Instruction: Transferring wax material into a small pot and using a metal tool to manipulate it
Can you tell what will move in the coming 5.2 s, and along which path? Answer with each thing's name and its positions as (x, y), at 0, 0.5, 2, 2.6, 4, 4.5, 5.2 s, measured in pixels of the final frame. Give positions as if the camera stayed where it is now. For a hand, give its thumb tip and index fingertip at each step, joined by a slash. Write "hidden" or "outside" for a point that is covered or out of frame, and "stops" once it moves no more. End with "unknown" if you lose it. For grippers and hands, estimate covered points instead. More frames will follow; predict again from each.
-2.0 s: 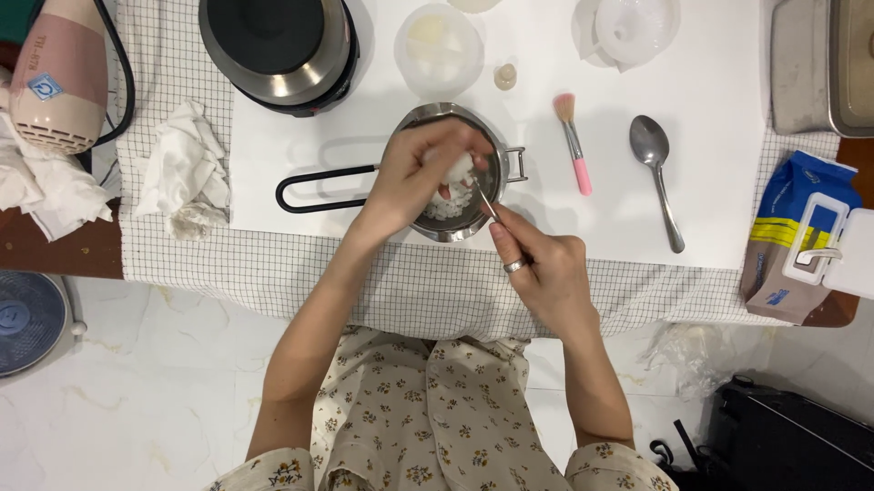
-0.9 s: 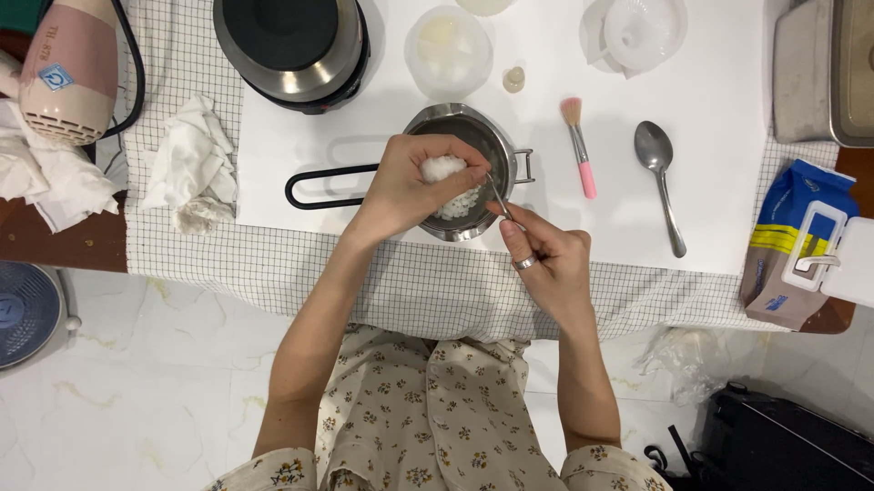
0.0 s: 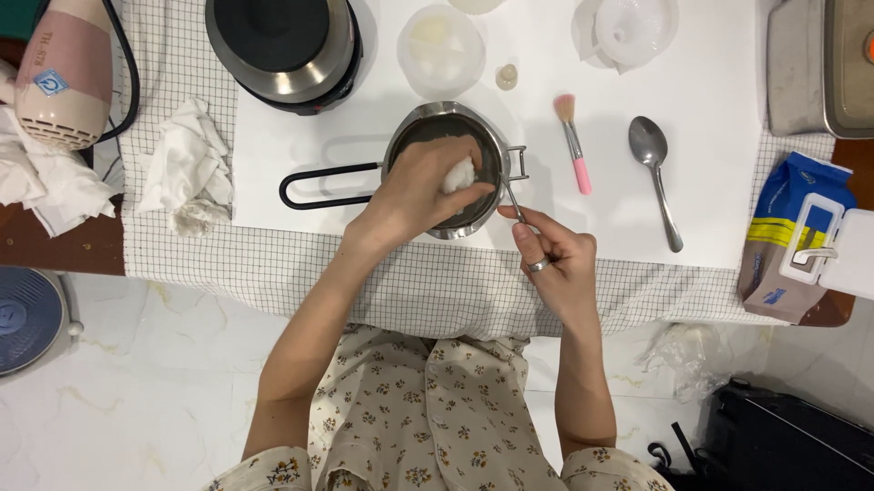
white wax chunk: (459, 175) (450, 148) (441, 161) (448, 166) hidden hidden (448, 168)
thin metal tool: (518, 210) (507, 230) (485, 224) (462, 218) (478, 203) stops
left hand: (487, 187)/(487, 166) (450, 106)/(481, 115) (458, 140)/(487, 149) (434, 115)/(463, 167) (441, 123)/(474, 187) (446, 132)/(477, 198) (457, 116)/(468, 179)
right hand: (517, 225)/(503, 211) (500, 239)/(493, 212) (487, 250)/(484, 216) (468, 255)/(462, 218) (512, 219)/(492, 203) (487, 211)/(480, 220) (497, 213)/(485, 202)

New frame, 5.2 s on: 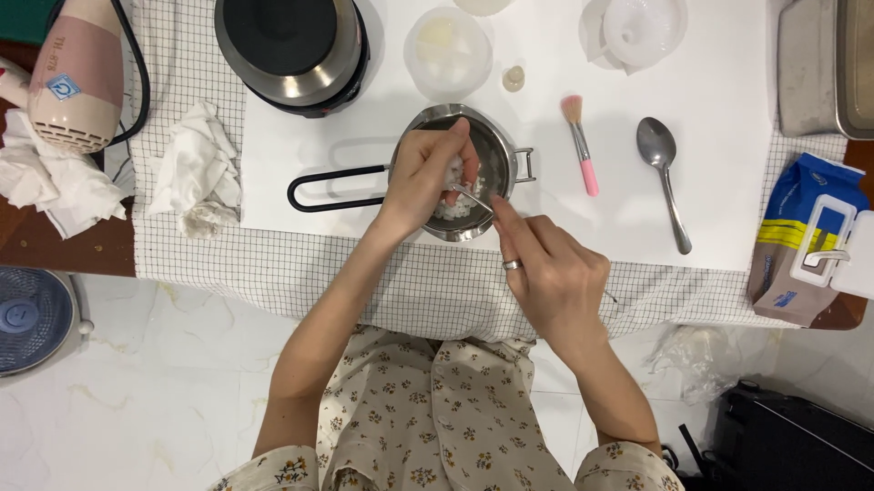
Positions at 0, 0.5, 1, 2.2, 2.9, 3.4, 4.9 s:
left hand: (464, 120)/(474, 183) (452, 124)/(472, 195) (472, 139)/(470, 204) (462, 119)/(471, 200) (464, 126)/(484, 200) (478, 128)/(466, 197) (472, 132)/(481, 202)
right hand: (504, 217)/(492, 206) (520, 237)/(491, 214) (526, 252)/(493, 212) (529, 219)/(499, 202) (553, 232)/(510, 202) (537, 224)/(500, 196) (516, 199)/(510, 197)

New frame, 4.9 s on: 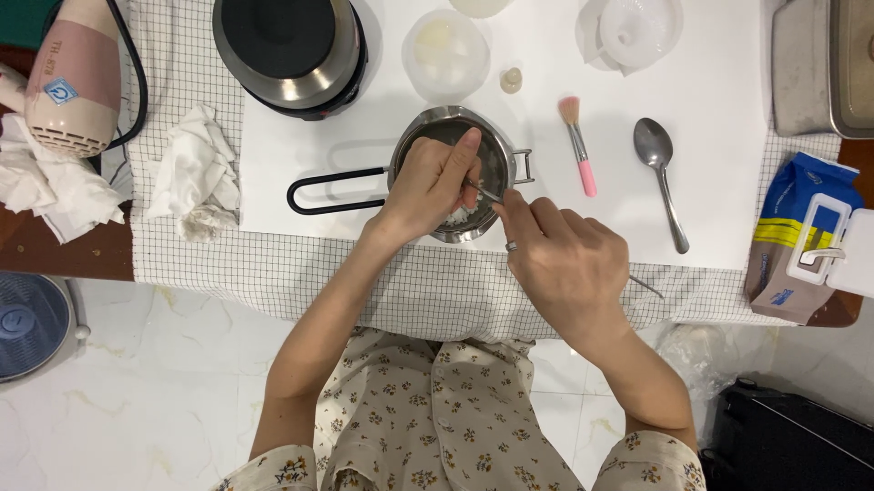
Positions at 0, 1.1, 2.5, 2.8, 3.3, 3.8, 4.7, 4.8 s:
thin metal tool: (493, 198) (502, 200) (484, 212) (485, 216) (485, 220) (492, 219) (491, 201) (491, 205)
left hand: (474, 134)/(483, 203) (488, 138)/(470, 206) (479, 146)/(461, 218) (486, 158)/(455, 213) (486, 157)/(456, 212) (479, 142)/(460, 210) (489, 126)/(484, 184) (489, 133)/(484, 190)
right hand: (518, 200)/(512, 198) (521, 205)/(524, 207) (542, 242)/(497, 215) (540, 248)/(498, 219) (538, 253)/(503, 226) (526, 228)/(505, 225) (536, 217)/(511, 213) (533, 217)/(506, 208)

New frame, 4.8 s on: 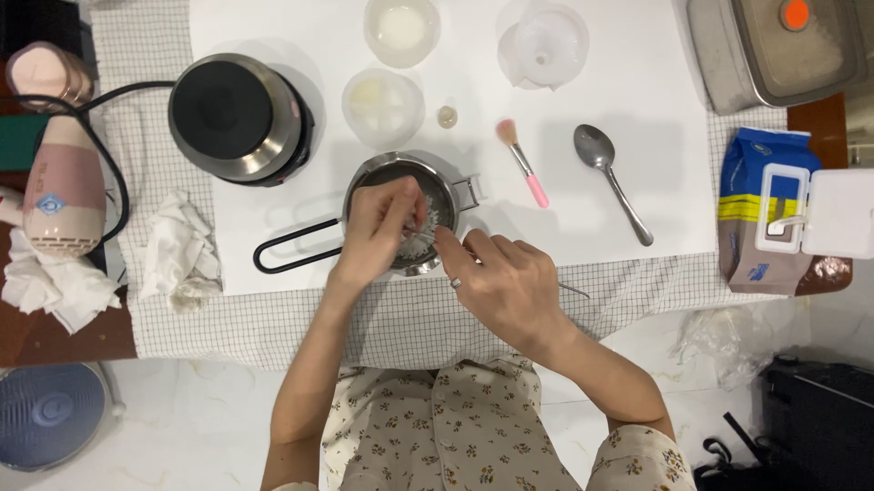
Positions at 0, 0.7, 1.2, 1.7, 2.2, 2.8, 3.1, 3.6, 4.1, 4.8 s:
thin metal tool: (426, 239) (418, 236) (429, 226) (427, 232) (433, 230) (431, 237) (437, 229) (448, 234) (454, 235) (434, 245)
left hand: (412, 175)/(421, 225) (387, 173)/(405, 242) (380, 174)/(428, 231) (383, 175)/(438, 240) (399, 172)/(441, 224) (419, 193)/(424, 231) (413, 195)/(423, 219) (423, 192)/(422, 225) (408, 197)/(425, 236) (408, 184)/(430, 243)
right hand: (467, 243)/(441, 239) (430, 243)/(428, 236) (444, 230)/(445, 229) (443, 231)/(440, 230) (449, 238)/(447, 234) (436, 241)/(441, 237) (451, 234)/(453, 233) (461, 239)/(462, 236) (462, 240)/(464, 234) (448, 249)/(447, 245)

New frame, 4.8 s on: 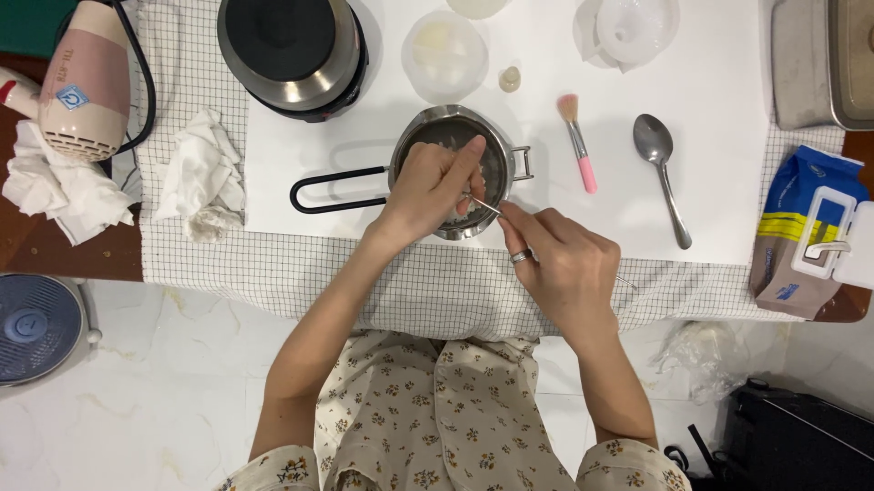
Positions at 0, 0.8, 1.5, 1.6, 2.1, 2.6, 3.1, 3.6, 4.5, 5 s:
white wax chunk: hidden hidden (454, 149) (453, 151) (452, 159) (444, 172) hidden hidden (456, 172) (450, 156)
thin metal tool: (490, 209) (473, 217) (501, 189) (494, 188) (492, 187) (469, 206) (464, 204) (466, 203) (494, 206) (515, 206)
left hand: (479, 138)/(485, 206) (487, 138)/(483, 213) (403, 81)/(495, 130) (393, 82)/(493, 128) (442, 152)/(483, 127) (450, 110)/(466, 180) (448, 121)/(461, 188) (451, 125)/(464, 186) (453, 126)/(473, 169) (474, 156)/(483, 151)
right hand: (504, 215)/(503, 210) (482, 218)/(485, 219) (519, 198)/(523, 192) (509, 200)/(516, 194) (511, 196)/(511, 186) (481, 227)/(478, 215) (484, 225)/(474, 203) (475, 217)/(459, 213) (500, 221)/(507, 222) (518, 215)/(518, 208)

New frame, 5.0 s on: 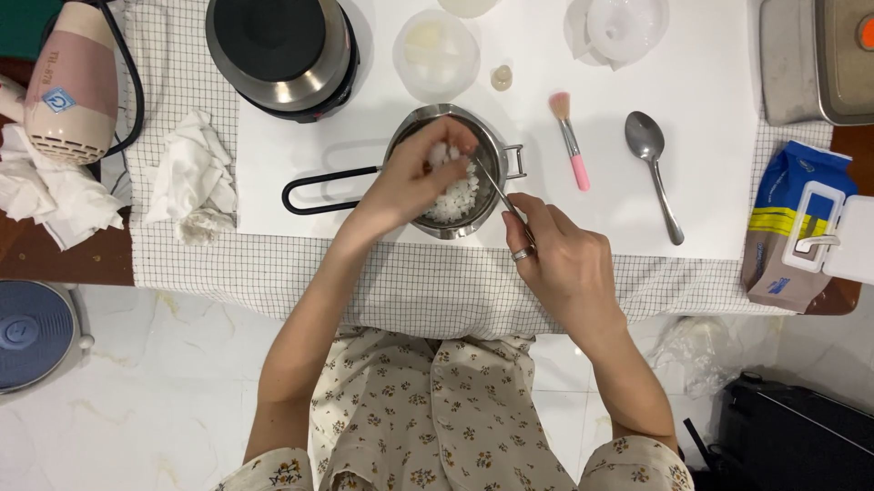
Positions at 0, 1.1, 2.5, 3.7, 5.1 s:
white wax chunk: (442, 155) (444, 170) hidden (460, 176) (462, 168)
thin metal tool: (508, 205) (488, 218) (478, 220) (495, 216) (503, 215)
left hand: (467, 155)/(476, 150) (443, 112)/(481, 170) (476, 155)/(449, 204) (475, 134)/(481, 183) (459, 144)/(469, 166)
right hand: (512, 213)/(511, 207) (495, 233)/(491, 222) (489, 238)/(480, 216) (501, 229)/(492, 208) (512, 233)/(504, 210)

